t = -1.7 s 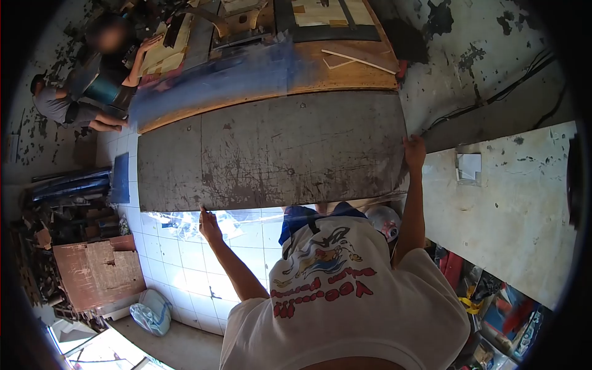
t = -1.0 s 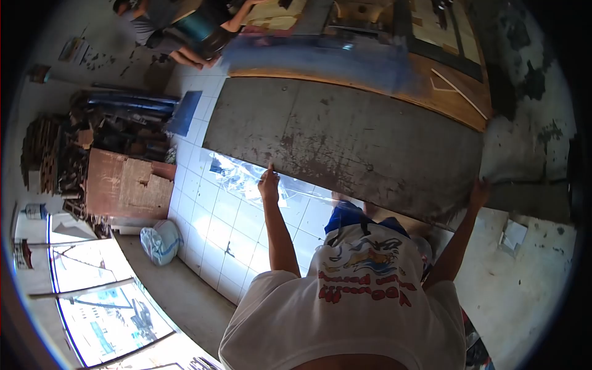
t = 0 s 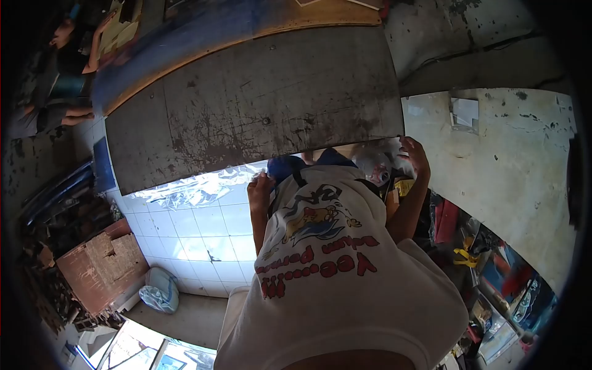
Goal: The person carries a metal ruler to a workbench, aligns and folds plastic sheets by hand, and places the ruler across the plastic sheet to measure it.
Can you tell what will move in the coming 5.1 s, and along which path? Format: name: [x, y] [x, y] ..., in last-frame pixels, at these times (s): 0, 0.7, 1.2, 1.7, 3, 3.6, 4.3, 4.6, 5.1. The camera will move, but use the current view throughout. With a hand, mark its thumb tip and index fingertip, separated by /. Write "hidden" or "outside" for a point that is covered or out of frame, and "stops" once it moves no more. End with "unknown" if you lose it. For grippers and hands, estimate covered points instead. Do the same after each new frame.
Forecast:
clear plastic sheet: [296, 139] [270, 147] [246, 140] [262, 125] [252, 129] stops
left hand: [261, 173]/[266, 176] [221, 184]/[226, 179] [146, 195]/[144, 192] [171, 162]/[156, 162] [166, 150]/[153, 148] stops
right hand: [403, 137]/[400, 141] [395, 145]/[396, 148] [407, 129]/[403, 126] [338, 109]/[348, 96] [384, 69]/[396, 68] stops

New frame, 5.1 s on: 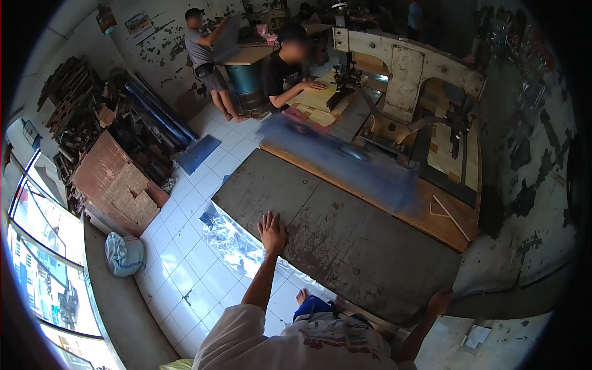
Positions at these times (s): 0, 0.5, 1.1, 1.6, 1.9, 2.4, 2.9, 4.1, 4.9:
long metal ruler: [465, 155] [465, 155] [465, 155] [465, 159] [464, 156] [464, 160] [480, 177] [342, 261] [388, 279]
clear plastic sheet: [331, 266] [331, 267] [350, 293] stops
left hand: [281, 223]/[277, 214] [281, 223]/[277, 214] [338, 257]/[337, 244] [356, 266]/[357, 253] unknown
right hand: [445, 286]/[451, 290] [446, 285]/[450, 291] [460, 254]/[469, 252] [459, 187]/[464, 187] [460, 186]/[466, 188] [462, 184]/[465, 189] [472, 208]/[473, 206] [393, 306]/[404, 297] [437, 305]/[446, 303]

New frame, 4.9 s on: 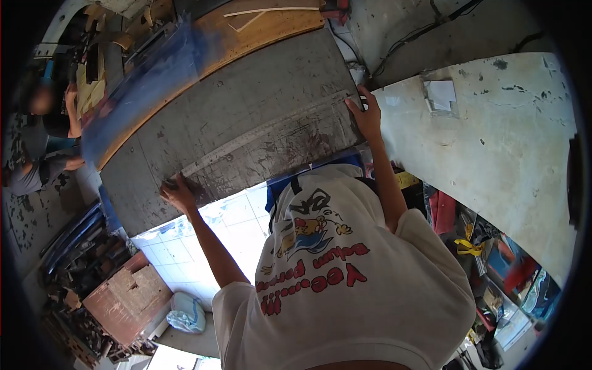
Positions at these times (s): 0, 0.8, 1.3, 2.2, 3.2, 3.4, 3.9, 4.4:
long metal ruler: [263, 130] [276, 121] [279, 119] [280, 118] [273, 120] [267, 123] [248, 137] [236, 142]
left hand: [177, 175]/[163, 180] [190, 170]/[171, 180] [192, 169]/[172, 178] [194, 167]/[174, 175] [194, 167]/[173, 176] [193, 167]/[173, 176] [192, 169]/[172, 181] [189, 170]/[170, 181]
right hand: [348, 101]/[358, 89] [358, 93]/[360, 91] [361, 92]/[361, 91] stops

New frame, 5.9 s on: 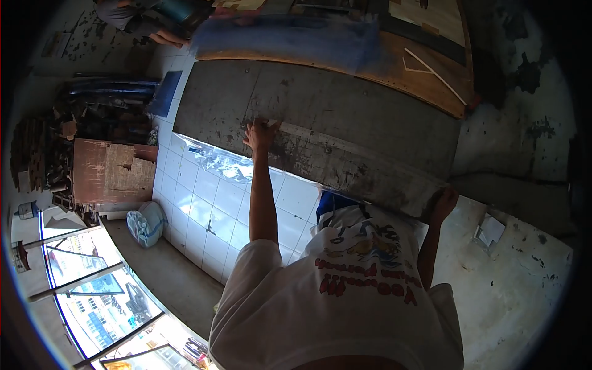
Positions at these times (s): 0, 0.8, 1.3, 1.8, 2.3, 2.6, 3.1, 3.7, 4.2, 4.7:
long metal ruler: [361, 153] [360, 152] [360, 151] [361, 150] [364, 153] [371, 155] [374, 156] [375, 157] [377, 157] [356, 151]
left hand: [280, 125]/[265, 122] [279, 125]/[265, 130] [278, 126]/[267, 129] [283, 130]/[266, 128] [288, 130]/[268, 125] [303, 130]/[275, 124] [310, 132]/[277, 122] [312, 135]/[278, 122] [311, 136]/[277, 123] [302, 135]/[273, 123]

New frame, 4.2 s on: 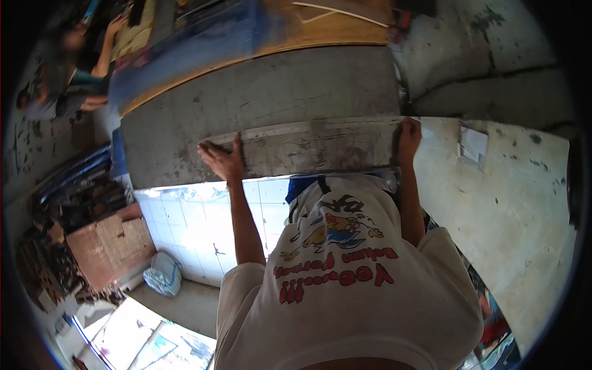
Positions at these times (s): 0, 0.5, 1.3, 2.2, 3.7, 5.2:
long metal ruler: [311, 126] [289, 129] [282, 130] [280, 128] [294, 129] [281, 131]
left hand: [239, 138]/[204, 142] [230, 142]/[200, 144] [222, 151]/[199, 144] [220, 160]/[202, 146] [220, 160]/[204, 148] [208, 158]/[201, 148]
right hand: [407, 121]/[407, 119] [407, 119]/[409, 117] [409, 118]/[415, 115] [403, 119]/[409, 114] [407, 124]/[408, 124] [383, 129]/[400, 125]

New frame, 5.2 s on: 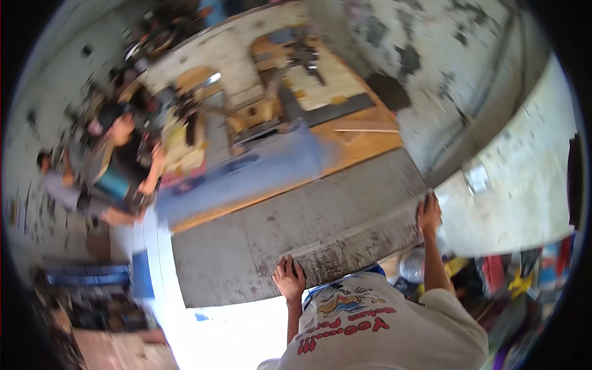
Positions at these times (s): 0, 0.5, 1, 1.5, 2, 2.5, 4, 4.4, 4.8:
long metal ruler: [359, 228] [353, 231] [355, 231] [363, 226] [366, 225] [360, 227] [304, 238] [283, 226] [139, 250]
clear plastic sheet: [356, 250] [356, 250] [356, 250] [356, 250] [356, 250] [356, 250] [343, 259] [331, 261] [312, 261]
left hand: [297, 266]/[289, 258] [297, 266]/[287, 258] [297, 266]/[289, 257] [299, 263]/[291, 255] [303, 261]/[290, 255] [303, 262]/[289, 255] [281, 264]/[277, 261] stops
right hand: [422, 202]/[431, 194] [422, 201]/[431, 192] [422, 202]/[431, 193] [432, 193]/[434, 191] [432, 193]/[432, 190] [434, 194]/[432, 190] [406, 116]/[394, 78] [243, 172]/[233, 132] [199, 278]/[193, 262]

